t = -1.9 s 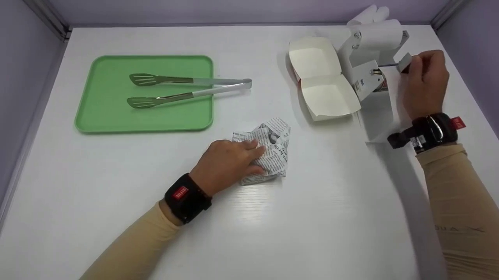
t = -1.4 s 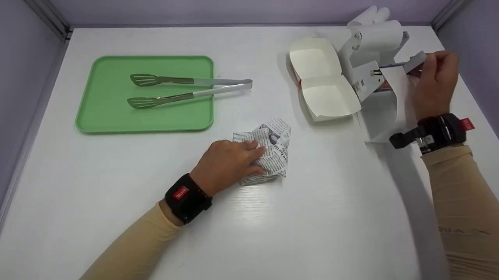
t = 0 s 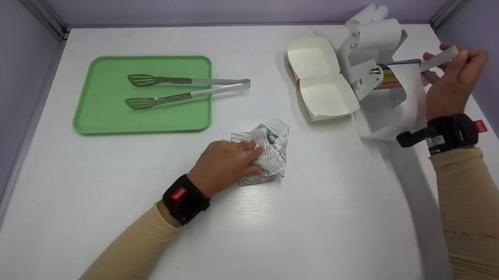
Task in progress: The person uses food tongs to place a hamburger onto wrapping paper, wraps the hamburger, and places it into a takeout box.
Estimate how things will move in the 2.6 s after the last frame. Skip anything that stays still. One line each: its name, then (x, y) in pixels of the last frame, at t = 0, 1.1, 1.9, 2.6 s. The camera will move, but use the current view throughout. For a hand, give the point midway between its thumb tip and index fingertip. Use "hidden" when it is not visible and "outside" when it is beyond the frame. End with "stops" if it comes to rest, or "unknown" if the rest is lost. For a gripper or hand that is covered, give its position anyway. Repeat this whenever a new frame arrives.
black sticker label strip: (439, 59) (438, 60) (404, 66) (330, 82)
right hand: (450, 52) (446, 51) (425, 58) (335, 97)

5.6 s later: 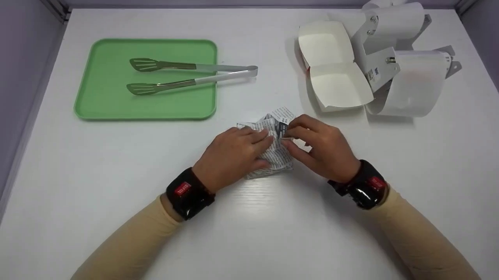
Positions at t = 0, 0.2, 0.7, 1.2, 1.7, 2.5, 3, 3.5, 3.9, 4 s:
black sticker label strip: (282, 131) (281, 131) (281, 132) (280, 136) (279, 139) (279, 143) stops
right hand: (284, 139) (282, 139) (281, 142) (279, 147) (278, 150) (278, 140) (276, 142) (275, 145) stops

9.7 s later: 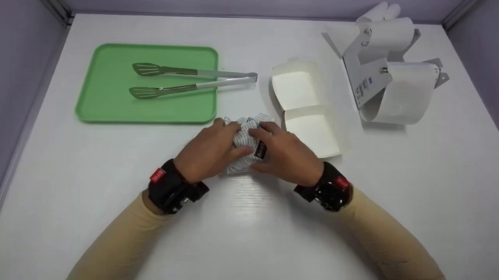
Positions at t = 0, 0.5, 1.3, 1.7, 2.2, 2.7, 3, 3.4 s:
hamburger wrapped in newsprint-pattern paper: (247, 144) (254, 137) (306, 118) (320, 126) (318, 130) (313, 135) (312, 135) (307, 137)
black sticker label strip: (261, 149) (269, 142) (323, 126) (338, 130) (336, 134) (330, 140) (329, 141) (325, 140)
left hand: (247, 143) (255, 133) (303, 115) (317, 119) (314, 126) (307, 135) (304, 137) (299, 140)
right hand: (251, 148) (259, 142) (307, 125) (323, 129) (322, 135) (316, 141) (315, 143) (311, 143)

